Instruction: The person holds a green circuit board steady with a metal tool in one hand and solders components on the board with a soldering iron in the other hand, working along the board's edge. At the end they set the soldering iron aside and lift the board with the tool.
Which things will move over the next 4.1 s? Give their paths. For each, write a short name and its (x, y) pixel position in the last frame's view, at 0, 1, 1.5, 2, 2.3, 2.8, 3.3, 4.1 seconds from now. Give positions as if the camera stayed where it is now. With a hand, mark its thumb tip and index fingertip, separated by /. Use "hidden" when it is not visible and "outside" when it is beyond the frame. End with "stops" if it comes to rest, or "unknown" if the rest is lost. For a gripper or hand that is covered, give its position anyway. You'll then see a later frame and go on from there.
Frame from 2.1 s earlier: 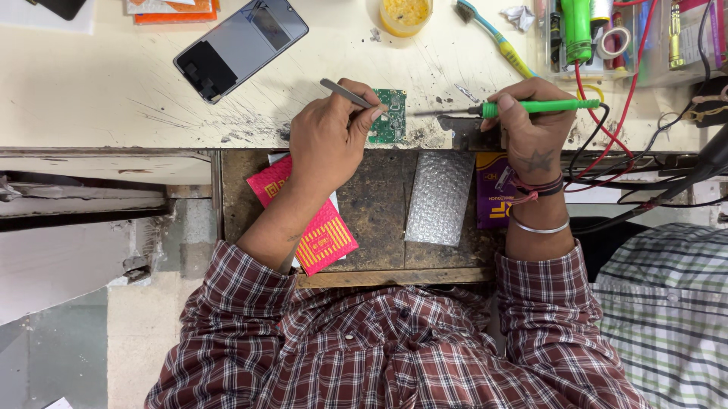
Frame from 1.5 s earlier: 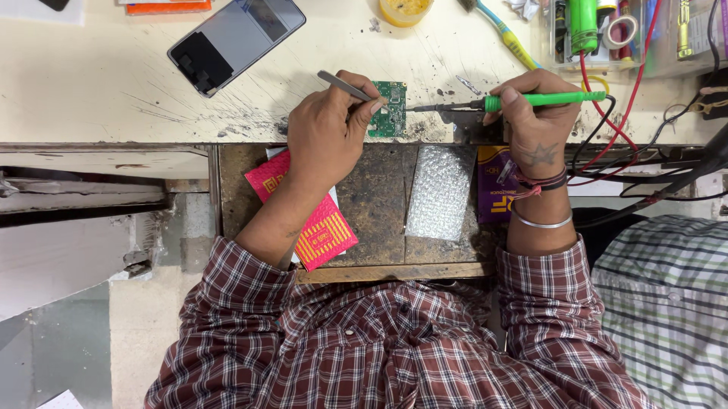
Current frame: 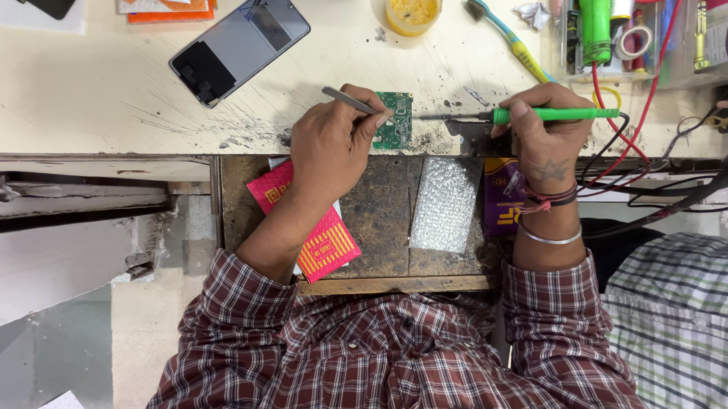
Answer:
green soldering iron: (514, 116) (513, 103) stops
metal tweezers: (357, 105) (357, 92) stops
left hand: (386, 113)/(375, 106) (386, 100)/(375, 91) stops
right hand: (518, 103)/(512, 109) (517, 90)/(509, 103) (514, 88)/(507, 100) (516, 85)/(509, 96) (516, 85)/(509, 97) (516, 84)/(509, 98) (517, 84)/(509, 96) (520, 85)/(513, 93)

